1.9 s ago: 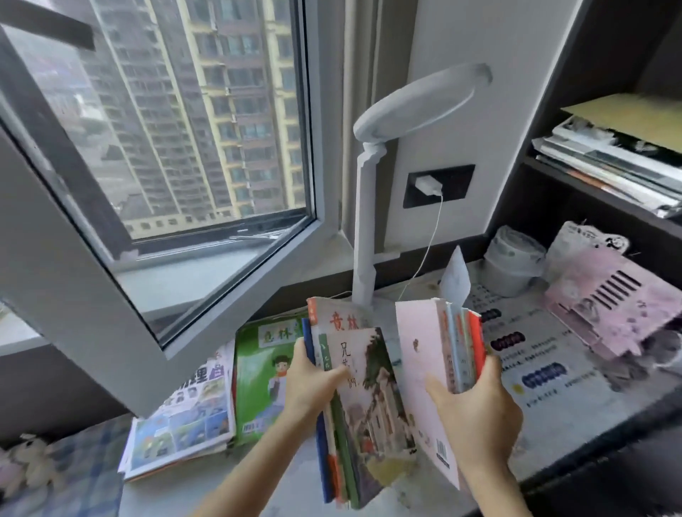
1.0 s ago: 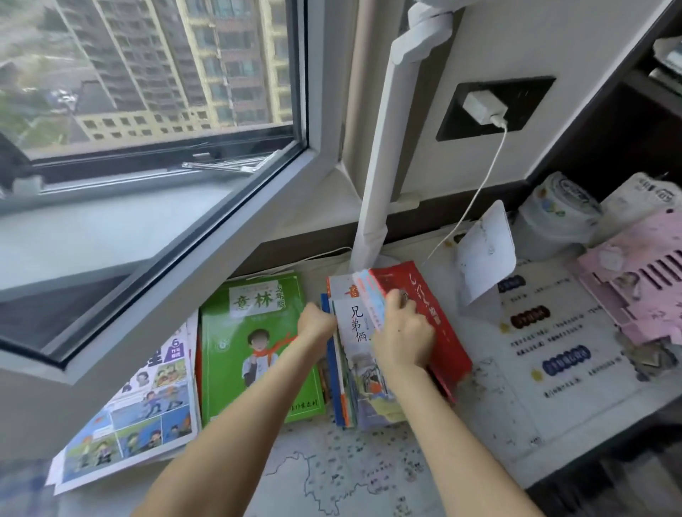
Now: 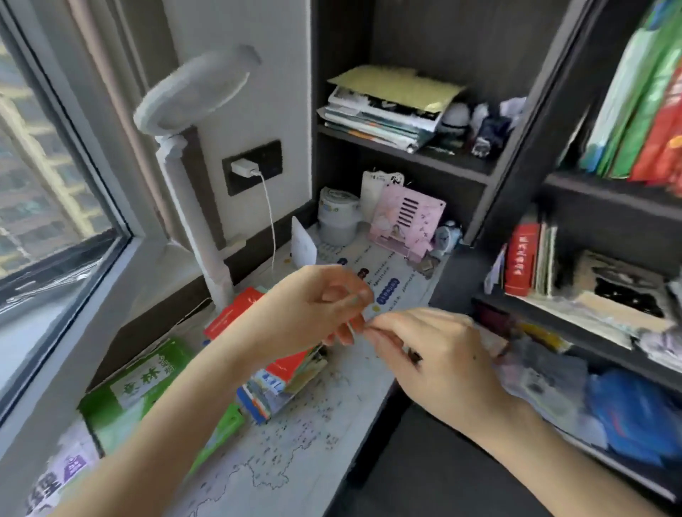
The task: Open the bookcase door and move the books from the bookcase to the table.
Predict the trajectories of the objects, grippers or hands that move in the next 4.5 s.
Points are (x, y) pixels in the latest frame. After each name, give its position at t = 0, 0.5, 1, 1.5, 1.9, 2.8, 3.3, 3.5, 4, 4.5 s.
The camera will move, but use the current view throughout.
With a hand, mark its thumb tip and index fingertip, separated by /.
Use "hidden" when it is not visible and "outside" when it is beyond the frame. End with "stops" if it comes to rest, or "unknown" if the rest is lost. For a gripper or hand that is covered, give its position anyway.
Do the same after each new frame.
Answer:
left hand: (369, 292)/(374, 306) outside outside outside outside outside outside outside outside outside
right hand: (366, 321)/(367, 328) outside outside outside outside outside outside outside outside outside

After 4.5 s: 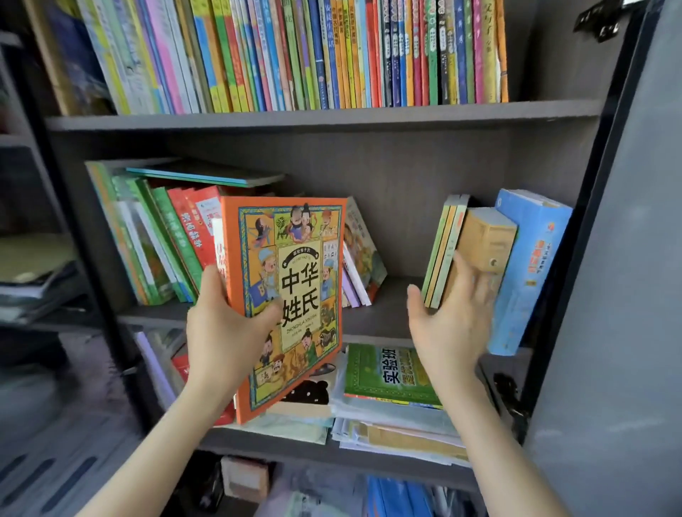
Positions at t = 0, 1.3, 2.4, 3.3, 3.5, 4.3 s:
book bunch with orange-bordered cover: (288, 301) hidden outside (26, 507) (42, 510) outside

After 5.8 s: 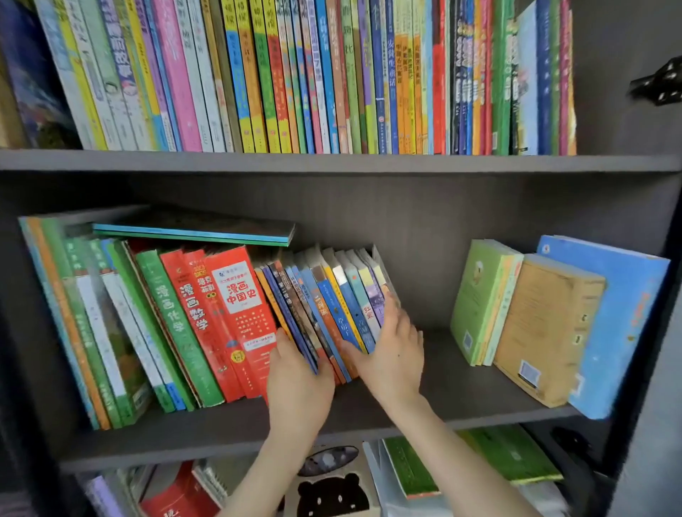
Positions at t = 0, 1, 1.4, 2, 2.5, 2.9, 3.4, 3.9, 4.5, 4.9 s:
book bunch with black cover: (290, 318) (340, 301) (315, 305) (327, 324) (292, 340) (296, 349) (285, 412) outside hidden hidden
book bunch with yellow cover: (360, 298) (422, 291) (413, 292) (419, 296) (418, 301) (418, 300) (423, 298) (496, 329) outside hidden
book bunch with cream and red cover: (323, 314) (383, 276) (349, 280) (351, 324) stops
left hand: (323, 352)/(291, 328) (402, 302)/(343, 273) (379, 294)/(312, 280) (352, 303)/(286, 264) (315, 325)/(295, 345) (302, 331)/(301, 354) (263, 385)/(252, 402) outside unknown
right hand: (336, 336)/(390, 290) (399, 307)/(454, 276) (389, 310)/(451, 274) (394, 309)/(448, 276) (393, 311)/(447, 278) (394, 314)/(450, 277) (400, 316)/(452, 278) (472, 334)/(532, 285) outside unknown

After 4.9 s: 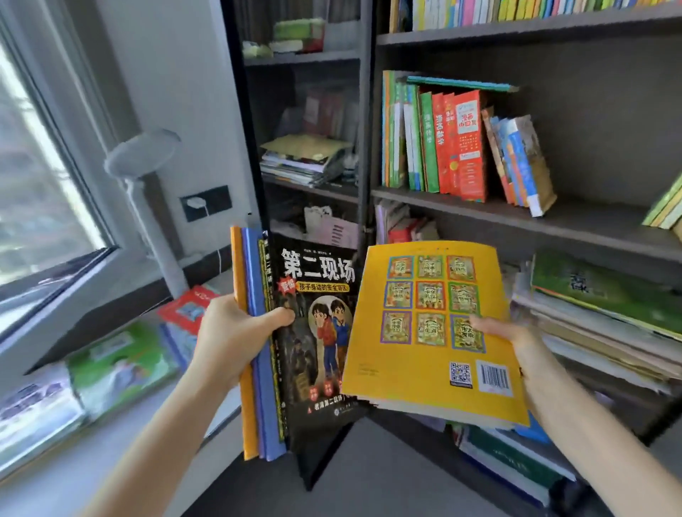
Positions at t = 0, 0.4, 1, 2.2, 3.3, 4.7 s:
book bunch with black cover: (304, 341) outside (32, 500) (104, 359) (104, 359) hidden
book bunch with yellow cover: (435, 328) (344, 462) (181, 420) (192, 290) (198, 301) (198, 301)
left hand: (293, 313)/(283, 309) (184, 490)/(163, 507) (13, 485)/outside (127, 318)/(144, 335) (147, 299)/(149, 300) (474, 160)/(464, 145)
right hand: (463, 318)/(453, 312) (385, 473)/(348, 443) (174, 409)/(189, 404) (203, 279)/(200, 283) (174, 288)/(170, 294) (508, 180)/(544, 148)

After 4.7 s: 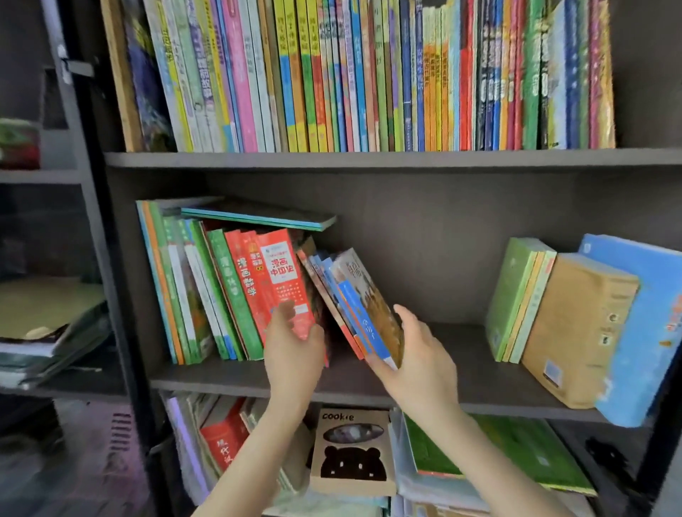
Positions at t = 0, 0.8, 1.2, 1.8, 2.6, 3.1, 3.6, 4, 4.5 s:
book bunch with cream and red cover: (355, 304) (359, 289) (415, 291) (451, 299) (380, 308) (414, 312) (431, 306) (413, 325) outside
red cartoon history box set: (290, 282) (298, 288) (309, 290) (352, 323) (347, 373) (357, 382) (368, 391) outside hidden
thin books with teal-bordered orange cover: (259, 215) (259, 215) (259, 215) (259, 215) (313, 316) (305, 313) (296, 309) (281, 391) outside
left hand: (311, 321)/(293, 296) (313, 293)/(275, 280) (315, 280)/(285, 276) (328, 285)/(300, 285) (327, 289)/(289, 327) unknown
right hand: (364, 349)/(395, 298) (331, 330)/(363, 289) (402, 319)/(443, 285) (433, 312)/(475, 288) (383, 361)/(397, 304) (420, 347)/(438, 295) (421, 337)/(447, 300) (415, 375)/(434, 326) outside

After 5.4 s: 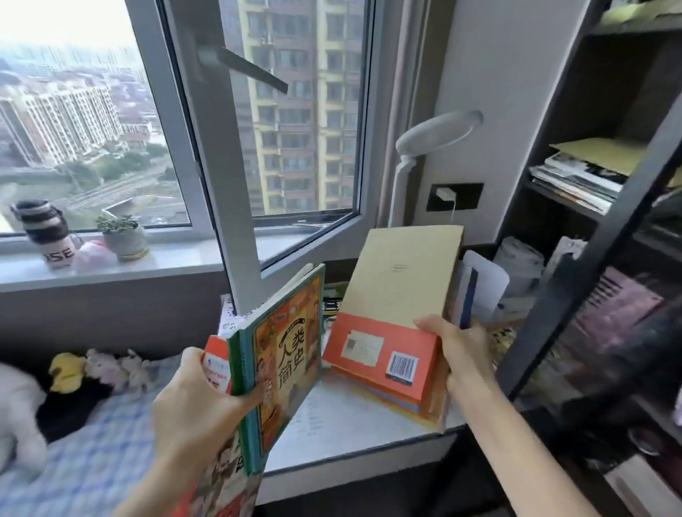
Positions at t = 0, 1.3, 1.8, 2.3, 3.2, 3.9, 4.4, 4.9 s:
book bunch with cream and red cover: (396, 314) (373, 284) (373, 284) (373, 284) (373, 284) (373, 284) (373, 284) hidden
red cartoon history box set: (218, 458) (317, 260) (417, 277) (413, 287) (390, 272) (367, 222) hidden hidden
thin books with teal-bordered orange cover: (282, 357) (378, 255) (457, 264) (438, 276) (436, 271) (423, 262) stops
left hand: (267, 382)/(218, 375) (354, 213)/(339, 202) (429, 204)/(429, 219) (424, 226)/(417, 220) (390, 238)/(385, 230) (448, 231)/(458, 229) outside outside
right hand: (411, 322)/(429, 310) (391, 243)/(398, 236) (463, 247)/(472, 263) (443, 260)/(464, 278) (424, 272)/(442, 287) (492, 240)/(485, 239) outside outside

